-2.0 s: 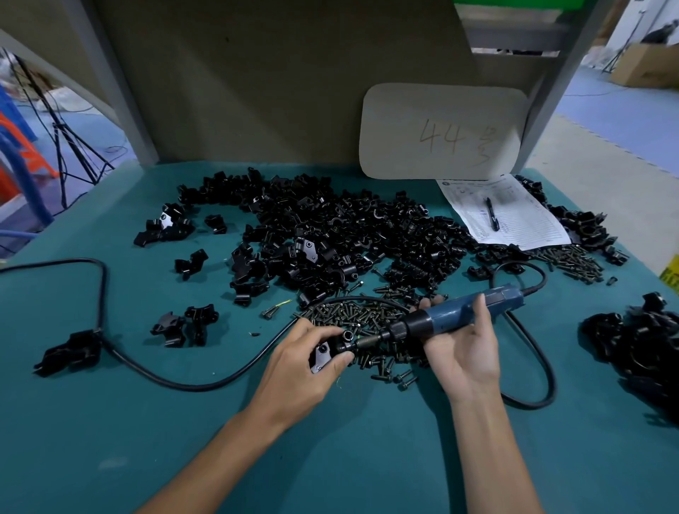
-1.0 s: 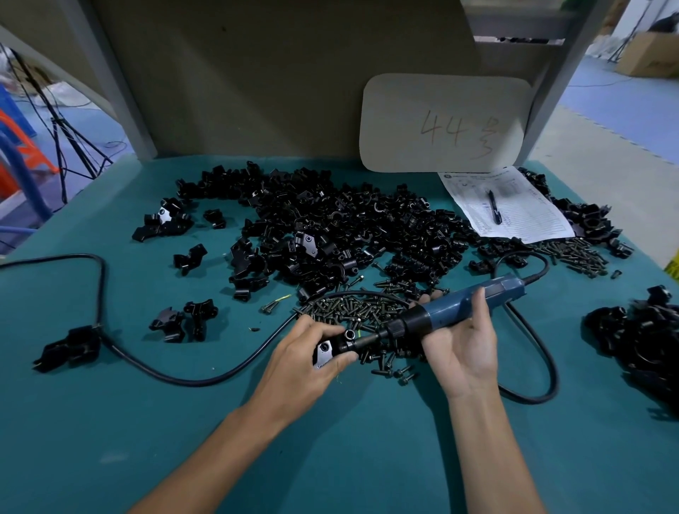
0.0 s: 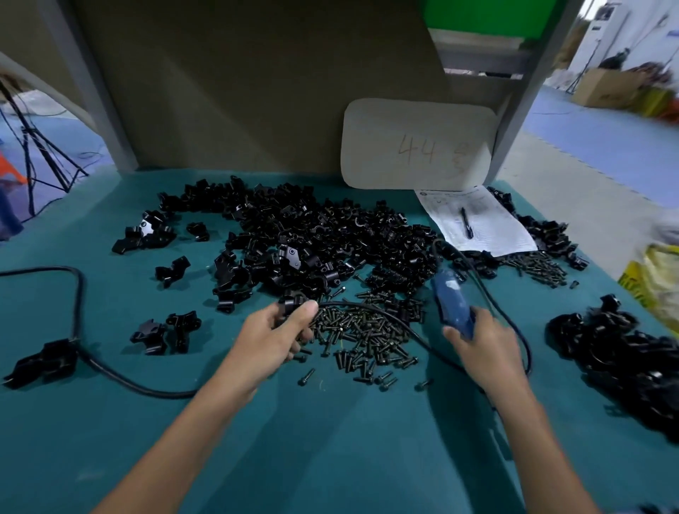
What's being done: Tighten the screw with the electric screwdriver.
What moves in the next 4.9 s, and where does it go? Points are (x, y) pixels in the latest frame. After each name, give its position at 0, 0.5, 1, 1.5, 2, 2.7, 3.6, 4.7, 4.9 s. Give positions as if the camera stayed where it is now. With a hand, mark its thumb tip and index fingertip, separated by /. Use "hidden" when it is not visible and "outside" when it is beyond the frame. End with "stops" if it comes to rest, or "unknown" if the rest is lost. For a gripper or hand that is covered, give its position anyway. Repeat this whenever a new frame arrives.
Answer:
blue electric screwdriver: (459, 323) (467, 340) (467, 340) (467, 340) (467, 340) (467, 340) (416, 283) (402, 289) (402, 288)
black clamp assembly: (294, 311) (284, 318) (309, 345) (321, 351) (326, 353) (354, 312) (311, 342) (309, 347) (309, 348)
dark metal screw: (307, 376) (302, 359) (337, 321) (336, 329) (334, 337) hidden hidden hidden hidden
left hand: (314, 302)/(311, 314) (303, 307)/(297, 307) (320, 343)/(320, 324) (334, 354)/(330, 324) (337, 360)/(334, 328) (366, 315)/(360, 294) (320, 343)/(315, 330) (319, 350)/(310, 343) (319, 350)/(309, 342)
right hand: (448, 330)/(471, 320) (317, 370)/(303, 360) (346, 324)/(335, 319) (339, 333)/(334, 337) (334, 338)/(354, 363) (367, 296)/(383, 314) (448, 247)/(428, 261) (434, 264)/(408, 272) (431, 264)/(405, 272)

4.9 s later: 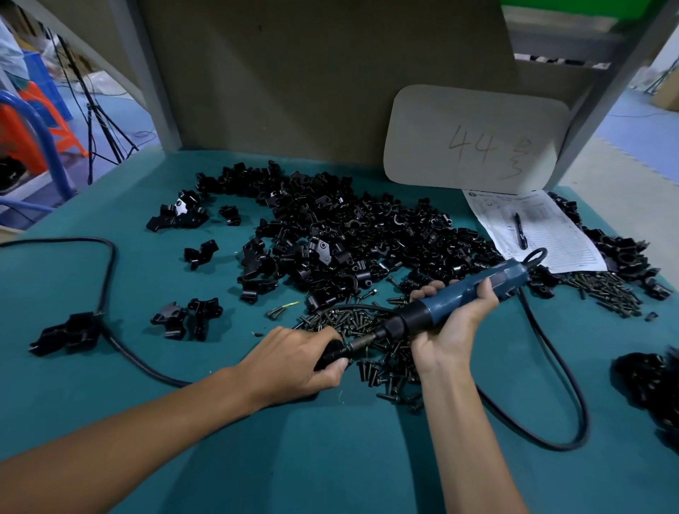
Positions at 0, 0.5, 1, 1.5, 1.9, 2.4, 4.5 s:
blue electric screwdriver: (447, 302) (440, 301) (442, 316) (440, 314) (439, 316) (437, 312) (483, 362)
black clamp assembly: (331, 353) (330, 351) (327, 353) (327, 353) (326, 353) (325, 353) outside
left hand: (342, 358)/(332, 347) (350, 358)/(335, 342) (349, 357)/(337, 343) (351, 356)/(342, 334) (351, 355)/(339, 340) (349, 354)/(326, 347) (263, 303)/(246, 281)
right hand: (480, 276)/(448, 281) (471, 268)/(446, 275) (470, 288)/(459, 292) (468, 289)/(460, 289) (469, 290)/(459, 287) (469, 286)/(452, 283) outside

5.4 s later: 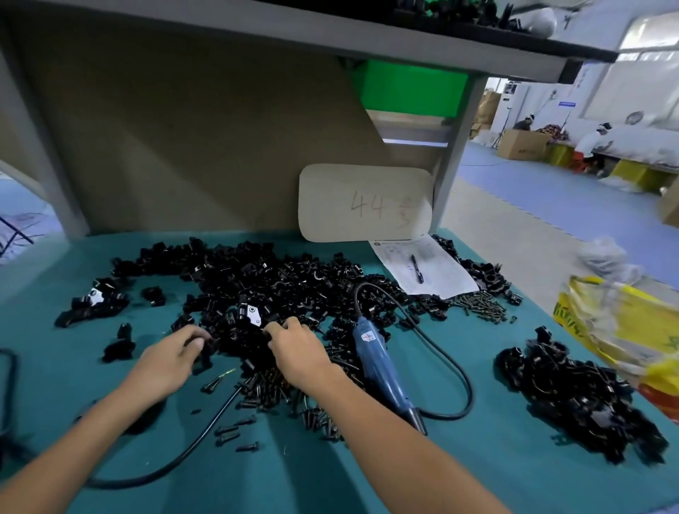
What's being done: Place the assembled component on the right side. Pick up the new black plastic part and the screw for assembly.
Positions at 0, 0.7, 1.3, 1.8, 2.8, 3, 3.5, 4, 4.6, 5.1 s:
black plastic bracket: (204, 344) (214, 331) (250, 319) (262, 314) (250, 310) (251, 313) (249, 318) (265, 318) (268, 322) (269, 327)
black plastic clamp cap: hidden (275, 338) (285, 318) (287, 308) (271, 305) (272, 308) (274, 314) (288, 317) (291, 317) (293, 319)
dark metal screw: hidden hidden hidden hidden hidden (303, 384) (312, 351) (298, 316) stops
left hand: (199, 337)/(208, 338) (233, 334)/(224, 328) (269, 326)/(270, 303) (287, 318)/(283, 295) (278, 313)/(274, 292) (278, 316)/(272, 295) (281, 324)/(275, 299) (285, 325)/(280, 301) (289, 331)/(285, 300) (293, 336)/(289, 303)
right hand: (278, 343)/(274, 328) (288, 341)/(274, 323) (289, 314)/(289, 296) (300, 311)/(288, 287) (298, 381)/(299, 357) (305, 379)/(308, 369) (312, 351)/(310, 354) (303, 318)/(301, 310) (300, 307)/(301, 329) (300, 310)/(312, 343)

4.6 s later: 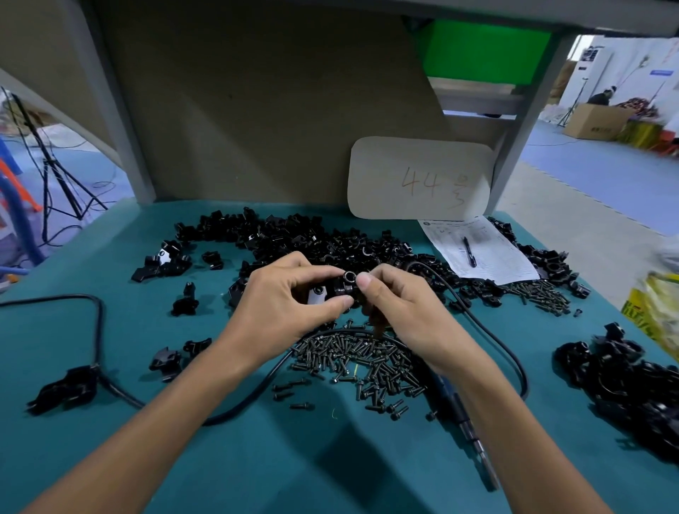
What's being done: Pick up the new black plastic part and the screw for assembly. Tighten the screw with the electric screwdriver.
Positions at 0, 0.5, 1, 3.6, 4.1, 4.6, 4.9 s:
blue electric screwdriver: (448, 388) (448, 388) (449, 378) hidden hidden (512, 274) (478, 378)
black plastic bracket: (329, 289) (331, 294) (337, 299) (341, 328) (337, 358) (313, 375) (302, 350)
black plastic clamp cap: (351, 286) (354, 289) (359, 295) (360, 325) (356, 340) (330, 365) (313, 339)
dark metal screw: (359, 286) (361, 290) (367, 299) hidden hidden hidden hidden
left hand: (350, 299)/(346, 269) (354, 305)/(351, 272) (356, 309)/(351, 276) (374, 345)/(361, 320) (369, 351)/(362, 347) (327, 364)/(344, 369) (331, 347)/(322, 350)
right hand: (360, 278)/(359, 299) (362, 280)/(371, 314) (414, 344)/(442, 330) unknown

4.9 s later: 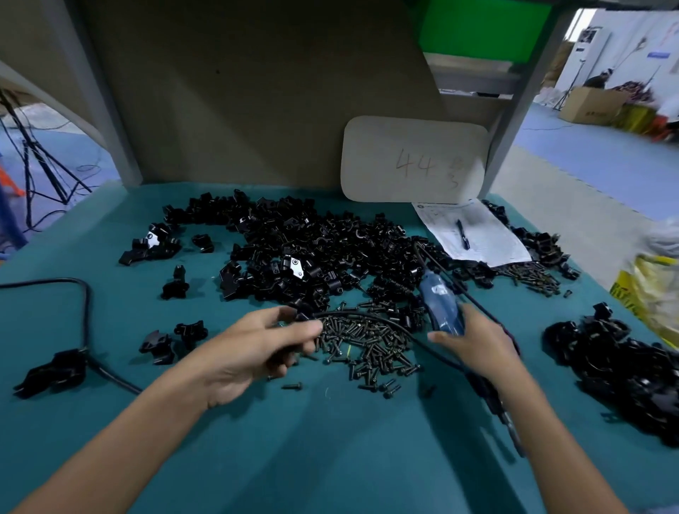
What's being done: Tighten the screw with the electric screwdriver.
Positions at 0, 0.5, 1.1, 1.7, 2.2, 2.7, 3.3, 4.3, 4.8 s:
blue electric screwdriver: (470, 355) (461, 353) (461, 353) (461, 353) (461, 353) (461, 353) (461, 353) (487, 334) (498, 296)
black plastic bracket: (294, 331) (298, 314) (295, 316) (318, 312) (321, 320) (322, 321) (357, 339) (309, 323) (305, 322)
black plastic clamp cap: (306, 319) (313, 311) (307, 308) (334, 308) (336, 312) (341, 313) (369, 329) (320, 313) (316, 312)
dark metal screw: (428, 391) (420, 377) (431, 381) (350, 305) (346, 301) (353, 289) (374, 272) hidden hidden
left hand: (323, 326)/(315, 330) (337, 323)/(325, 308) (322, 318)/(304, 325) (331, 315)/(320, 328) (351, 321)/(329, 323) (355, 327)/(343, 307) (384, 345)/(372, 307) (312, 285)/(342, 307) (308, 283)/(340, 307)
right hand: (426, 336)/(450, 322) (417, 378)/(423, 376) (439, 377)/(432, 377) (357, 305)/(344, 304) (368, 300)/(353, 296) (380, 278)/(367, 276) (389, 256)/(369, 262) (468, 312)/(473, 316) (470, 283)/(503, 234)

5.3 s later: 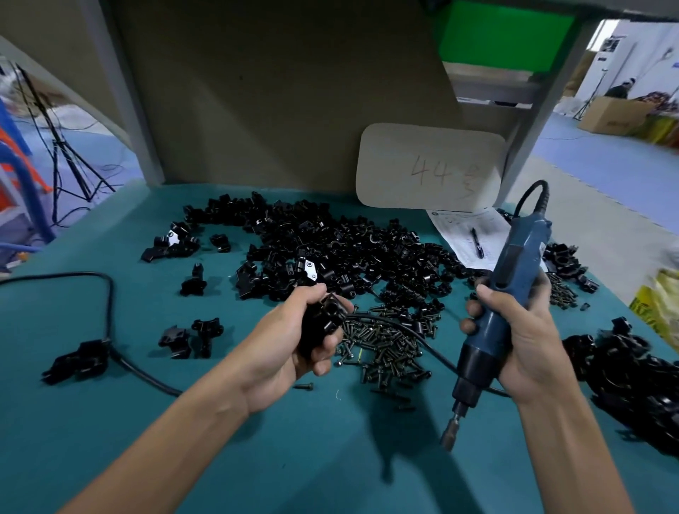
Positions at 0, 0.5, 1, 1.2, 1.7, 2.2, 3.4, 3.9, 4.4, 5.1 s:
blue electric screwdriver: (499, 313) (490, 312) (505, 255) (508, 247) (515, 241) (496, 253) (489, 338) hidden hidden (487, 366)
black plastic bracket: (319, 323) (331, 323) (337, 324) (337, 324) (345, 338) (340, 344) (327, 322) (368, 302) (360, 306) (358, 312)
black plastic clamp cap: (332, 313) (342, 315) (348, 321) (347, 322) (356, 339) (348, 345) (335, 317) (382, 306) (376, 300) (375, 305)
left hand: (324, 286)/(354, 310) (335, 285)/(361, 312) (351, 293)/(369, 318) (353, 294)/(360, 321) (365, 325)/(371, 344) (352, 313)/(341, 349) (327, 292)/(345, 300) (381, 305)/(386, 288) (390, 315)/(380, 298) (396, 321)/(396, 272)
right hand: (474, 294)/(506, 256) (474, 276)/(498, 251) (552, 187)/(532, 213) (543, 181)/(526, 205) (555, 185)/(520, 194) (520, 191)/(505, 209) (453, 324)/(484, 292) (393, 305)/(378, 295) (402, 309)/(383, 286) (398, 323)/(384, 295)

